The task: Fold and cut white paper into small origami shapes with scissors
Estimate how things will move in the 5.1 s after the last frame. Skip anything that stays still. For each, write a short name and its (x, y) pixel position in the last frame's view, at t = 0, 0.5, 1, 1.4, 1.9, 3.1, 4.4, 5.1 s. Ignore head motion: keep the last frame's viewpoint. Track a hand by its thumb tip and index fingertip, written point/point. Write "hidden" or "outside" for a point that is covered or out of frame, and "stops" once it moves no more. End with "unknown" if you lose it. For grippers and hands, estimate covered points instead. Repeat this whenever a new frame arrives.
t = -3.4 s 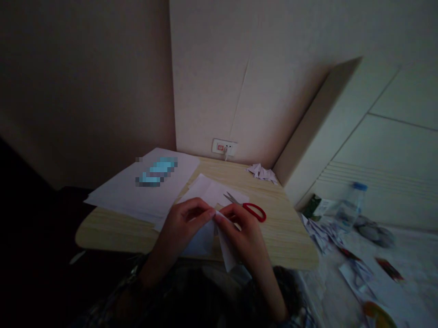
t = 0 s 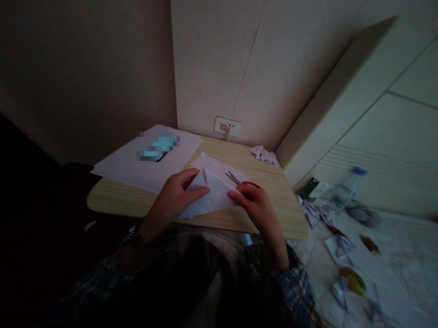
folded white paper triangle: (211, 194) (211, 195) (215, 199) (218, 202) (218, 201) (211, 191) (207, 177) (220, 181)
left hand: (211, 189)/(207, 181) (209, 189)/(206, 183) (215, 195)/(213, 182) (220, 198)/(215, 187) (220, 197)/(213, 186) (206, 185)/(200, 178) (200, 170)/(193, 161) (215, 190)/(208, 181)
right hand: (230, 192)/(234, 201) (230, 190)/(227, 188) (220, 185)/(223, 191) (221, 184)/(224, 189) (224, 186)/(229, 196) (229, 188)/(231, 200) (218, 189)/(220, 192) (237, 183)/(233, 190)

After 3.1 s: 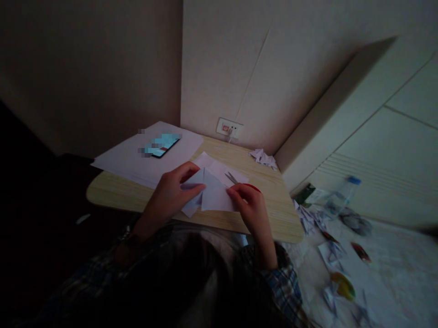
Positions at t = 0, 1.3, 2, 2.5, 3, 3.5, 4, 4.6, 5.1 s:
folded white paper triangle: (210, 191) (207, 177) (219, 182) (225, 183) (229, 184) (228, 184) (228, 184) (220, 181) (211, 173)
left hand: (205, 185)/(200, 178) (201, 170)/(194, 162) (214, 190)/(208, 182) (212, 189)/(204, 180) (204, 178)/(201, 178) (205, 186)/(204, 189) (207, 184)/(206, 186) (198, 169)/(201, 168) (200, 170)/(209, 158)
right hand: (228, 189)/(228, 201) (217, 190)/(218, 193) (235, 185)/(231, 191) (237, 186)/(237, 195) (243, 184)/(242, 192) (243, 185)/(242, 193) (243, 185)/(242, 192) (249, 185)/(244, 191) (282, 192)/(272, 183)

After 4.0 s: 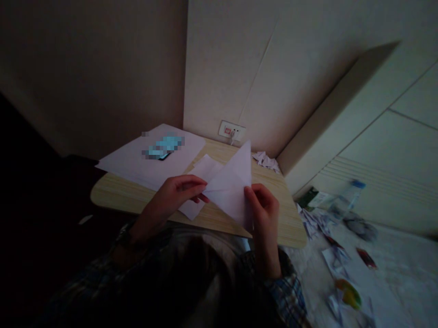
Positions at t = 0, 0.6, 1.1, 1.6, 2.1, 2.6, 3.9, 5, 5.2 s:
folded white paper triangle: (231, 187) (224, 184) (215, 177) (220, 207) (218, 219) (218, 223) (214, 219) stops
left hand: (211, 187)/(209, 189) (202, 172)/(204, 171) (204, 173)/(213, 162) (224, 186)/(223, 186) (228, 194)/(228, 193) (226, 196)/(227, 192) (223, 197)/(219, 180) (224, 194)/(223, 196) (226, 196)/(223, 196)
right hand: (246, 188)/(245, 196) (252, 188)/(247, 194) (287, 197)/(277, 188) (229, 192)/(229, 194) (230, 196)/(229, 200) (226, 199)/(229, 202) (227, 195)/(226, 201) stops

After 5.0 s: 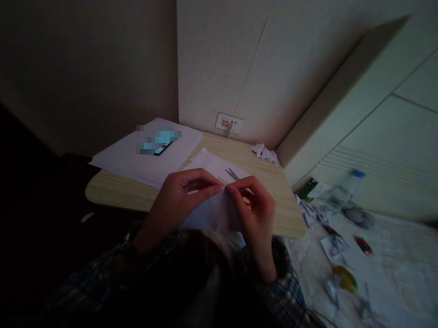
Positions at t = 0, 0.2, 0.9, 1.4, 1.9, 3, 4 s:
left hand: (222, 187)/(221, 189) (224, 189)/(221, 189) (221, 189)/(217, 191) (222, 189)/(217, 190) (225, 186)/(220, 188) (228, 187)/(216, 190) (221, 190)/(214, 195)

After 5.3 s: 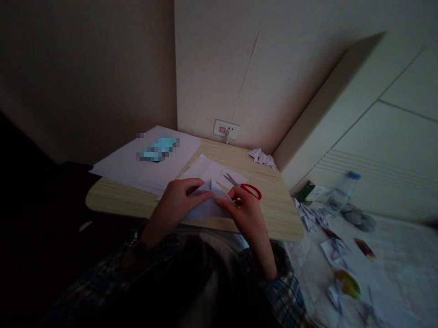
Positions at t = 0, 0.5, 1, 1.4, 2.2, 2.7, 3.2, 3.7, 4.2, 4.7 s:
folded white paper triangle: (209, 200) (212, 205) (213, 207) (215, 210) (211, 208) (207, 208) (212, 201) (212, 202) (211, 199) (209, 189)
left hand: (214, 194)/(208, 199) (216, 196)/(209, 204) (215, 199)/(212, 205) (220, 199)/(215, 205) (213, 200)/(204, 206) (208, 199)/(199, 203) (207, 199)/(197, 205) (208, 199)/(198, 204) (210, 199)/(204, 203) (209, 190)/(205, 188)
right hand: (217, 200)/(227, 207) (219, 190)/(220, 197) (218, 191)/(218, 195) (221, 189)/(224, 200) (216, 194)/(226, 206) (214, 205)/(220, 211) (215, 201)/(217, 204) (215, 204)/(217, 204) (212, 203)/(216, 204) (223, 195)/(229, 191)

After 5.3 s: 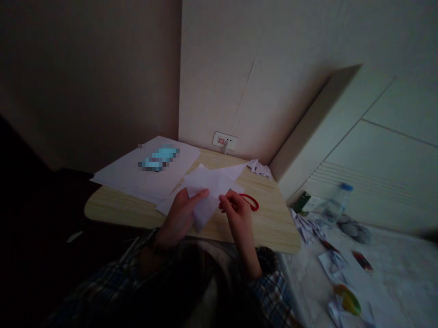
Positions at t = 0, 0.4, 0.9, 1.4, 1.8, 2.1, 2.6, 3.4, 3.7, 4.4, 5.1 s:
folded white paper triangle: (210, 189) (207, 187) (210, 192) (210, 192) (212, 192) (213, 194) (214, 195) (213, 200) (204, 206) (199, 207) (214, 195)
left hand: (212, 190)/(210, 186) (211, 190)/(209, 184) (210, 192)/(209, 186) (203, 190)/(204, 186) (203, 191)/(204, 187) (203, 192)/(203, 192) (197, 191)/(196, 197) (211, 204)/(208, 200) (211, 195)/(206, 196) (210, 172)/(208, 174) (199, 189)/(196, 188)
right hand: (220, 196)/(220, 206) (216, 198)/(217, 201) (221, 196)/(220, 203) (222, 196)/(220, 203) (228, 194)/(221, 203) (222, 196)/(221, 205) (223, 199)/(221, 207) (218, 202)/(216, 209) (212, 205)/(214, 217) (208, 207)/(213, 220) (228, 198)/(224, 207)

